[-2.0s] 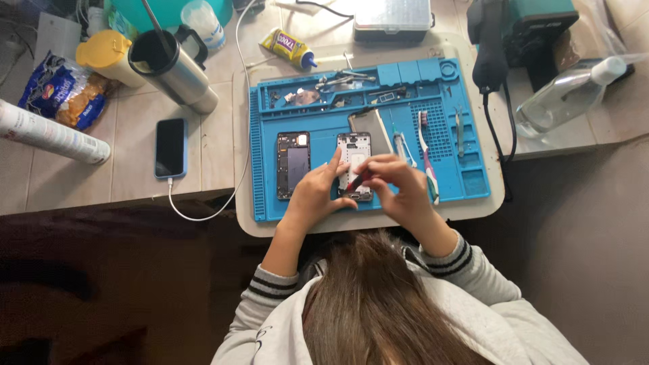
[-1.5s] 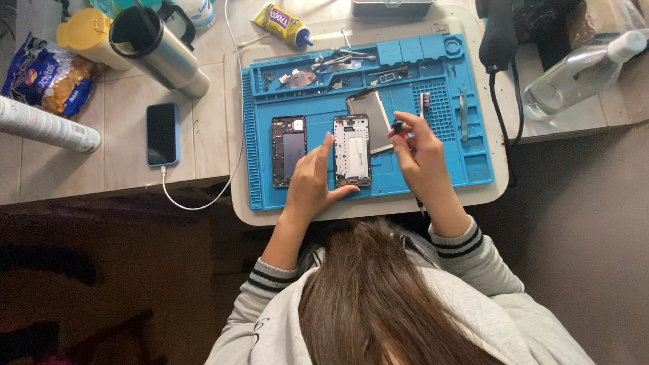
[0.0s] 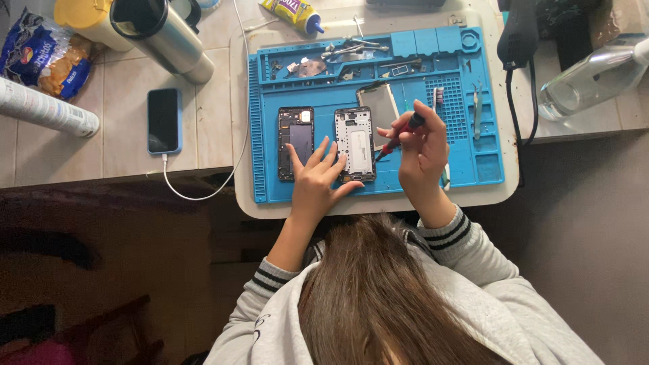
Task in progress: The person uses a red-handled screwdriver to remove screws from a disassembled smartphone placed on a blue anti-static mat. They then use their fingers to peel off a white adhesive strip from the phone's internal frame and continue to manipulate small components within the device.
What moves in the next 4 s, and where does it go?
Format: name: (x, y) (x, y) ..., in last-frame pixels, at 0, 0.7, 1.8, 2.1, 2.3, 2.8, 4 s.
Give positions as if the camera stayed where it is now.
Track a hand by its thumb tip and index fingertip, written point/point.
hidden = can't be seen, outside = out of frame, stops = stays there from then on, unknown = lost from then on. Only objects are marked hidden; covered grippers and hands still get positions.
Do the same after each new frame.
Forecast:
red-handled screwdriver: (399, 137) (396, 139) (381, 150) (387, 145) (384, 147) (384, 150) (383, 144)
left hand: (361, 182)/(347, 158) (362, 181)/(347, 158) (376, 169)/(365, 144) (387, 158)/(389, 147) (385, 158)/(389, 150) (384, 158)/(389, 148) (388, 155)/(389, 151)
right hand: (406, 133)/(415, 105) (403, 135)/(411, 107) (381, 151)/(383, 144) (386, 150)/(392, 140) (387, 146)/(389, 148) (394, 144)/(389, 151) (385, 146)/(398, 158)

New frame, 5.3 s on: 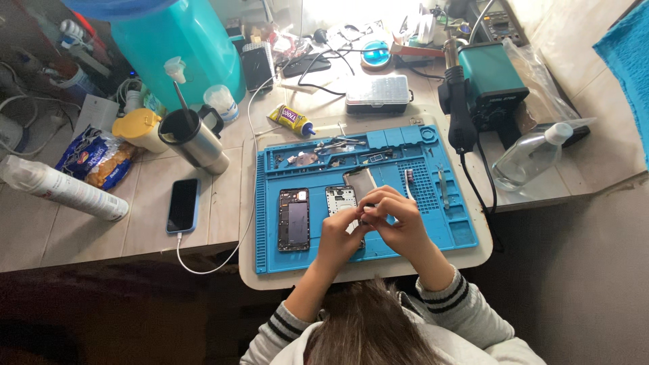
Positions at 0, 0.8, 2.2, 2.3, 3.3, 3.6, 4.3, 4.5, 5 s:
left hand: (374, 224)/(371, 219) (375, 225)/(368, 212) (370, 224)/(374, 213) (377, 228)/(375, 210) (368, 222)/(372, 215) (378, 226)/(372, 201) (374, 223)/(370, 211) (369, 219)/(373, 211) (369, 223)/(375, 214)
right hand: (360, 212)/(370, 222) (363, 209)/(372, 219) (365, 207)/(373, 217) (365, 207)/(372, 217) (363, 208)/(371, 217) (361, 207)/(369, 217) (363, 200)/(370, 208) stops

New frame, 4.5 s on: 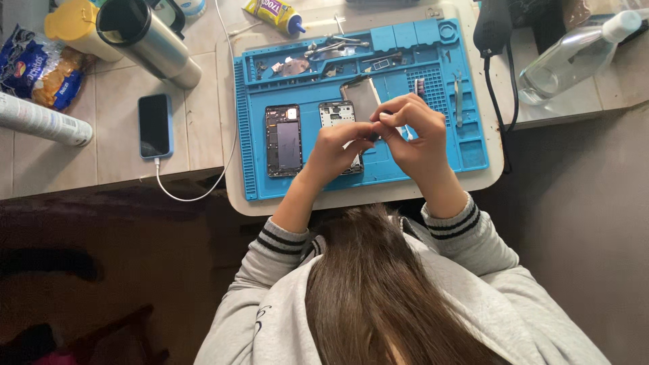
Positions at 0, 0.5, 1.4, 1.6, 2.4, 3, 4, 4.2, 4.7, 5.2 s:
left hand: (372, 141)/(377, 131) (372, 144)/(379, 135) (348, 147)/(353, 125) (348, 146)/(354, 126) (348, 146)/(354, 127) (347, 146)/(354, 126) (346, 145)/(353, 127) (346, 141)/(357, 125) (373, 152)/(356, 142) (378, 148)/(362, 141)
right hand: (371, 117)/(379, 126) (367, 121)/(378, 128) (391, 112)/(393, 115) (388, 114)/(391, 118) (380, 117)/(381, 122) (355, 138)/(364, 127) (360, 138)/(366, 131) (364, 131)/(363, 130) (366, 129)/(367, 133) (365, 125)/(365, 131)

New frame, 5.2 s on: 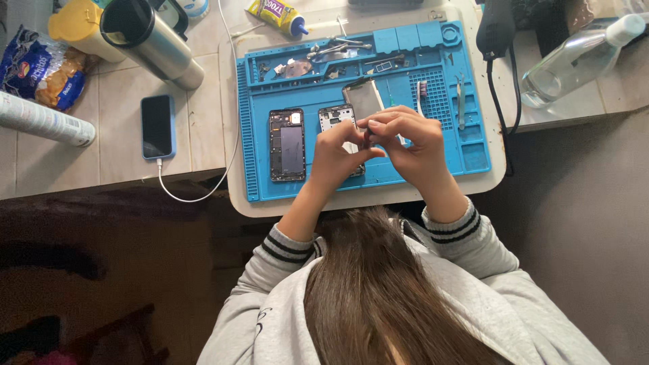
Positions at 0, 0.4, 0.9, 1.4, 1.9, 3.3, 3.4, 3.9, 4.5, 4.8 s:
left hand: (381, 152)/(365, 144) (372, 146)/(376, 140) (370, 147)/(372, 146) (383, 147)/(380, 128) (376, 131)/(365, 142) (383, 137)/(363, 144) (392, 145)/(379, 138) (374, 141)/(355, 148) (379, 157)/(369, 145) (381, 149)/(379, 136)
right hand: (367, 129)/(367, 135) (372, 126)/(370, 132) (368, 125)/(367, 132) (372, 128)/(371, 137) (366, 137)/(363, 148) (362, 148)/(361, 155) (365, 146)/(361, 152) (359, 150)/(359, 161) (365, 137)/(364, 143) (358, 137)/(359, 147)

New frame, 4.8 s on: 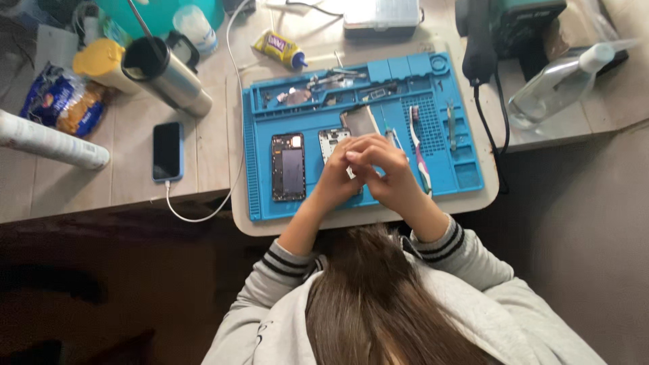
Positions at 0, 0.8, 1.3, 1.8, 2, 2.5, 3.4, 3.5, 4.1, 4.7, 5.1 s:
red-handled screwdriver: (360, 163) (364, 157) (363, 157) (363, 155) (364, 154) (370, 155) (362, 159) (359, 161) (367, 161) (356, 152) (366, 149)
left hand: (375, 168)/(372, 156) (372, 171)/(362, 160) (361, 168)/(371, 168) (378, 165)/(362, 162) (379, 161)/(369, 160) (374, 172)/(375, 159) (371, 173)/(364, 167) (373, 167)/(354, 167) (372, 175)/(368, 163) (365, 170)/(367, 158) (332, 171)/(327, 151)
right hand: (351, 157)/(352, 166) (363, 147)/(362, 154) (365, 147)/(364, 152) (368, 145)/(368, 151) (368, 145)/(367, 153) (371, 143)/(369, 151) (367, 156)/(367, 159) (364, 160)/(361, 159) (363, 156)/(369, 157) (352, 161)/(361, 147) (358, 163)/(379, 123)

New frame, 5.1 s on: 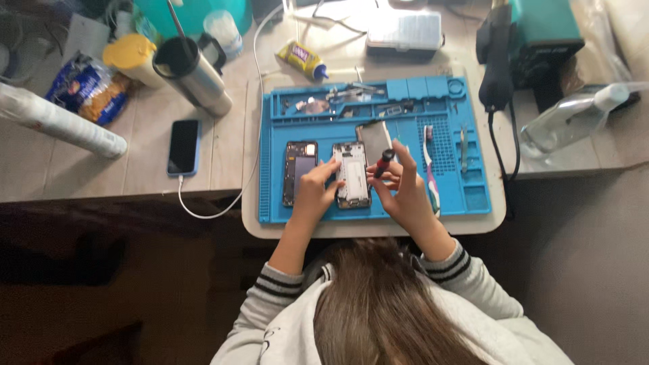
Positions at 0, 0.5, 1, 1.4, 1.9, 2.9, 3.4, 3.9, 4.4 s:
red-handled screwdriver: (382, 165) (391, 156) (384, 156) (382, 154) (381, 153) (360, 152) (360, 158) hidden hidden
left hand: (344, 183)/(341, 163) (351, 195)/(338, 152) (352, 198)/(344, 159) (351, 196)/(345, 164) (350, 195)/(346, 167) (363, 151)/(366, 142) (364, 154)/(363, 149) (363, 152)/(361, 161) (369, 158)/(369, 159)
right hand: (373, 178)/(398, 142) (380, 170)/(383, 167) (370, 165)/(369, 161) (370, 164)/(366, 162) (368, 163)/(364, 161) (360, 173)/(353, 175) (354, 159)/(352, 151) (356, 164)/(352, 167) (357, 164)/(353, 164)

